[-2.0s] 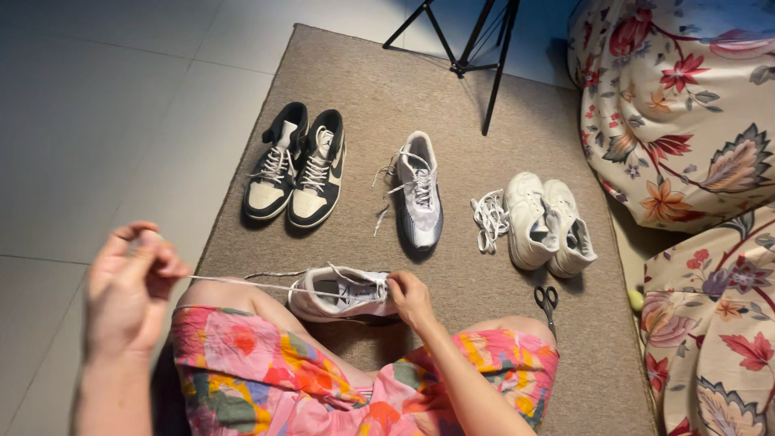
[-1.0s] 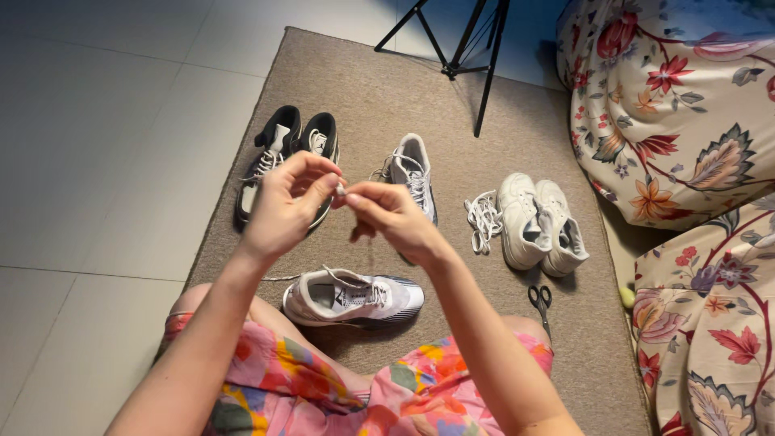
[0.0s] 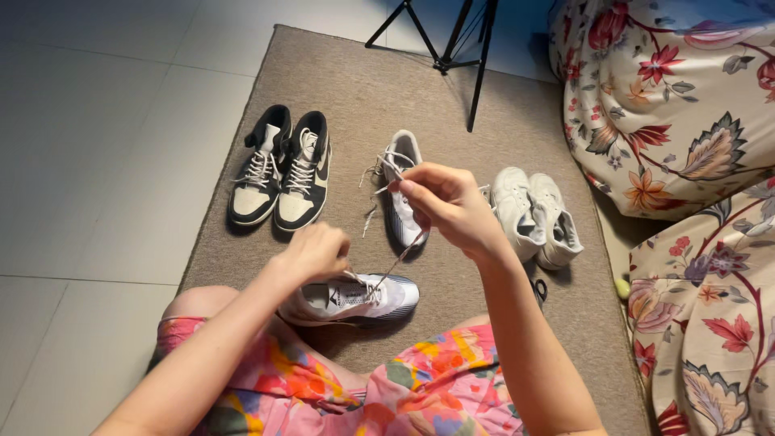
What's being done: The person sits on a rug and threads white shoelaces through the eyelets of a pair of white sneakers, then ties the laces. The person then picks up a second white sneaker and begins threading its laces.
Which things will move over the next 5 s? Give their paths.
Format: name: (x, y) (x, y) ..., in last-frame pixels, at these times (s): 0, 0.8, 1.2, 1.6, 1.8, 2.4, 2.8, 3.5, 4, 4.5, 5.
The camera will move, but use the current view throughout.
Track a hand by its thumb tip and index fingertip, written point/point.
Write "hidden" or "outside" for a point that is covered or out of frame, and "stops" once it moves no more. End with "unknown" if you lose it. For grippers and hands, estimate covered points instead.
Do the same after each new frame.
white shoelace of the running sneaker: (395, 264) (371, 281) (369, 285) (367, 288) (366, 287) (360, 288) (349, 283) (272, 281) (263, 284) (264, 282) (360, 273)
left hand: (336, 262)/(334, 257) (358, 272)/(347, 290) (351, 283)/(354, 283) (350, 285)/(355, 285) (350, 288)/(354, 284) (349, 289)/(350, 288) (321, 287)/(323, 286) (135, 297)/(150, 291) (90, 298)/(105, 293) (85, 291)/(102, 288) (233, 297)/(235, 288)
right hand: (396, 188)/(385, 193) (375, 267)/(377, 265) (368, 273)/(372, 270) (363, 278)/(366, 274) (362, 279)/(364, 276) (356, 281)/(357, 277) (361, 263)/(361, 270) (372, 268)/(365, 270) (365, 268)/(379, 274) (373, 273)/(380, 278) (377, 230)/(372, 224)

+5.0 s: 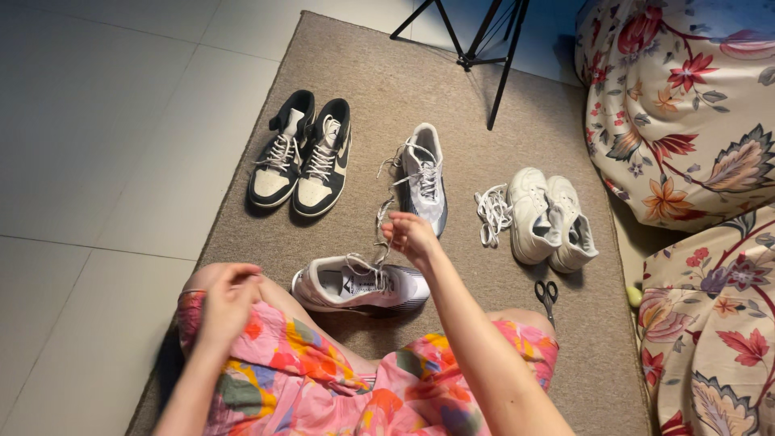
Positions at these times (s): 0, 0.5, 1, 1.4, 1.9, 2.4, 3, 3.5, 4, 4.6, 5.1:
white and grey running sneaker: (360, 285) (365, 285) (370, 283) (367, 278) (369, 278) (367, 280) (368, 283) (368, 285) (361, 292) (348, 296) (358, 293)
white shoelace of the running sneaker: (377, 264) (393, 253) (396, 270) (378, 274) (382, 278) (377, 280) (376, 284) (376, 282) (347, 282) (310, 269) (284, 255)
left hand: (257, 277)/(258, 269) (365, 293)/(370, 277) (369, 295)/(370, 292) (366, 288)/(368, 277) (367, 287)/(367, 281) (367, 286)/(367, 281) (361, 292)/(370, 291) (342, 269)/(341, 267) (275, 247)/(283, 252) (206, 182)/(214, 185) (145, 168)/(150, 172)
right hand: (396, 222)/(391, 216) (436, 166)/(427, 158) (440, 180)/(433, 177) (388, 288)/(381, 282) (377, 293)/(379, 297) (376, 287)/(377, 292) (371, 292)/(373, 298) (391, 301)/(393, 294) (382, 259)/(385, 260) (359, 326)/(378, 289) (386, 324)/(383, 276)

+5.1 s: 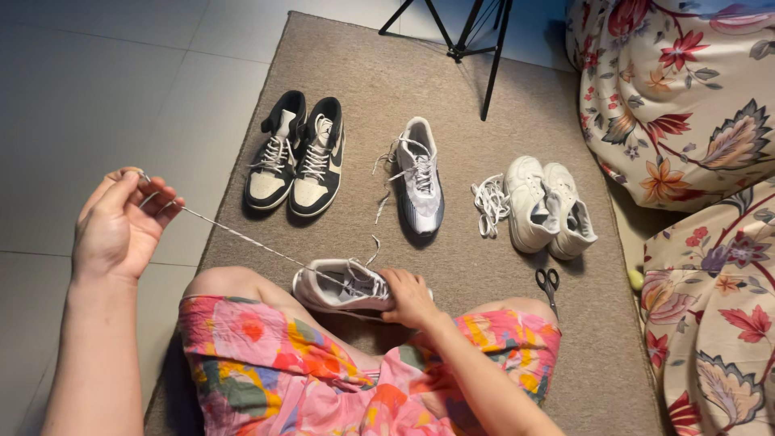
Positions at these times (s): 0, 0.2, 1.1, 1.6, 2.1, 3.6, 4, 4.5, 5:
white and grey running sneaker: (357, 288) (364, 286) (378, 284) (375, 285) (373, 289) (373, 288) (375, 286) (370, 289) (361, 290)
white shoelace of the running sneaker: (279, 253) (297, 252) (421, 253) (423, 264) (390, 278) (379, 284) (385, 277) (340, 271) (296, 273)
left hand: (135, 172)/(139, 176) (156, 177)/(161, 178) (368, 267)/(371, 262) (359, 241)/(359, 241) (385, 219)/(383, 218) (368, 276)/(371, 273) (356, 266)/(354, 271) (268, 277)/(272, 284) (152, 280)/(157, 284)
right hand: (386, 318)/(382, 271) (406, 306)/(395, 259) (439, 174)/(422, 182) (460, 208)/(452, 202) (398, 263)/(399, 263) (377, 269)/(377, 266) (392, 259)/(392, 251) (381, 250)/(375, 247) (394, 262)/(414, 259)

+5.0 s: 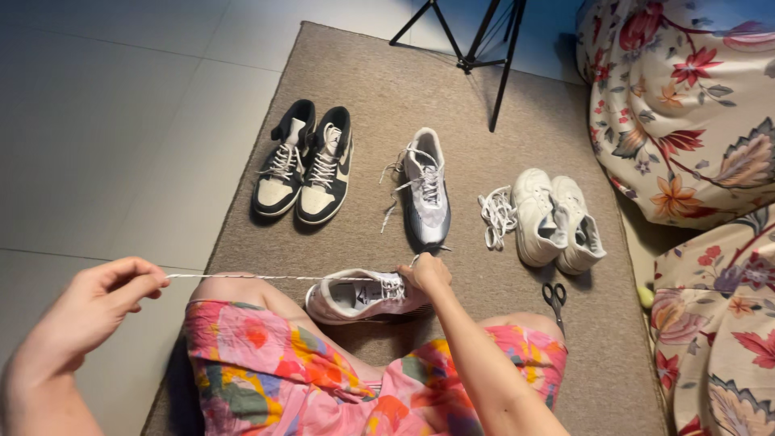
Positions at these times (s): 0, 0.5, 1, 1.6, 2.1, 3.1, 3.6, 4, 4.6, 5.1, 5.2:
white and grey running sneaker: (367, 297) (379, 294) (382, 289) (379, 291) stops
white shoelace of the running sneaker: (303, 277) (395, 275) (413, 240) (389, 289) (386, 296) (394, 283) (387, 287) (388, 287) (378, 290) stops
left hand: (161, 279)/(166, 283) (357, 290)/(357, 280) (373, 291)/(376, 287) (369, 294)/(374, 291) (367, 295)/(374, 291) (372, 296)/(377, 291) (370, 296)/(375, 291) (371, 295)/(376, 291) (368, 297)/(376, 294) (360, 288)/(361, 287) (347, 281)/(348, 280)
right hand: (400, 270)/(420, 267) (423, 226)/(421, 231) (468, 153)/(465, 139) (411, 294)/(401, 289) (368, 346)/(364, 344) (421, 271)/(416, 274) (389, 296)/(392, 295) (387, 298)/(392, 297) (380, 303)/(382, 303) (385, 310)/(384, 306) (392, 311)/(392, 307)

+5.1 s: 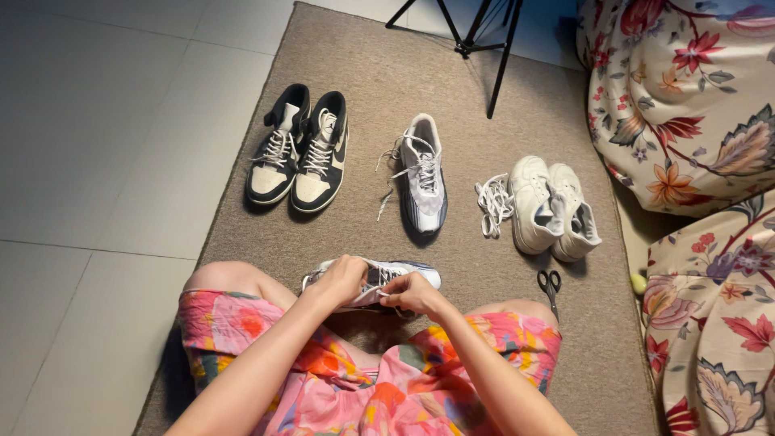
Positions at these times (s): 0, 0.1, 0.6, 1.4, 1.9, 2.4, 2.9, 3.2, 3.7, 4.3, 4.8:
white shoelace of the running sneaker: (377, 285) (374, 284) (320, 272) (384, 264) (408, 272) (395, 271) (377, 284) (375, 287) (375, 280) stops
left hand: (359, 280)/(361, 279) (347, 274)/(348, 273) (228, 251)/(233, 257) (361, 235)/(357, 232) (367, 284)/(371, 274) (399, 245)/(386, 253) (410, 214)/(404, 219) (365, 252)/(366, 269) (364, 264)/(368, 270) (364, 272)/(366, 277) (365, 273)/(362, 266)
right hand: (384, 302)/(384, 298) (392, 303)/(392, 299) (397, 297)/(392, 282) (379, 239)/(366, 236) (428, 222)/(424, 227) (419, 252)/(418, 257) (386, 276)/(385, 279) (387, 266)/(387, 269) (384, 266)/(388, 264) (375, 270)/(377, 265) (372, 269)/(374, 267)

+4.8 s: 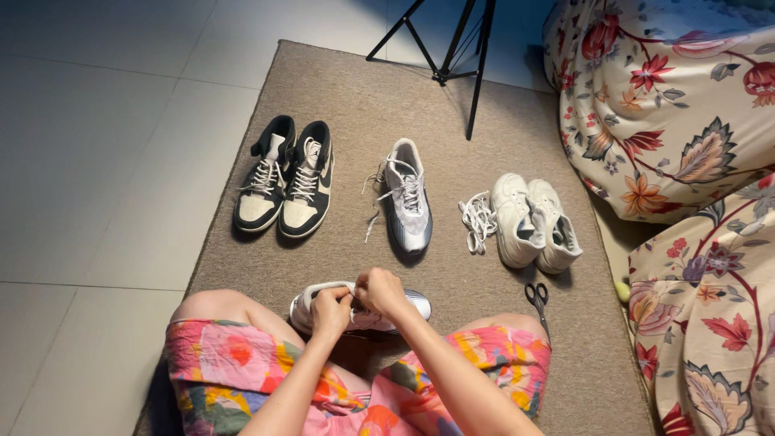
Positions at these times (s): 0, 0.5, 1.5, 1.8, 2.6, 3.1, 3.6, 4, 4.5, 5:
white shoelace of the running sneaker: (356, 303) (359, 303) (353, 311) (361, 307) (316, 297) (383, 296) (419, 276) (382, 287) (374, 293) (371, 293)
left hand: (351, 295)/(348, 288) (353, 295)/(350, 292) (351, 299)/(346, 293) (330, 311)/(331, 303) (217, 302)/(218, 293) (346, 326)/(345, 317) (355, 304)/(356, 298) stops
right hand: (358, 291)/(359, 289) (360, 285)/(362, 283) (363, 301)/(361, 283) (372, 299)/(371, 288) (378, 312)/(384, 310) (419, 279)/(430, 283) (501, 279)/(502, 275) (414, 290)/(412, 292) (371, 309)/(373, 306) (366, 309)/(372, 309)

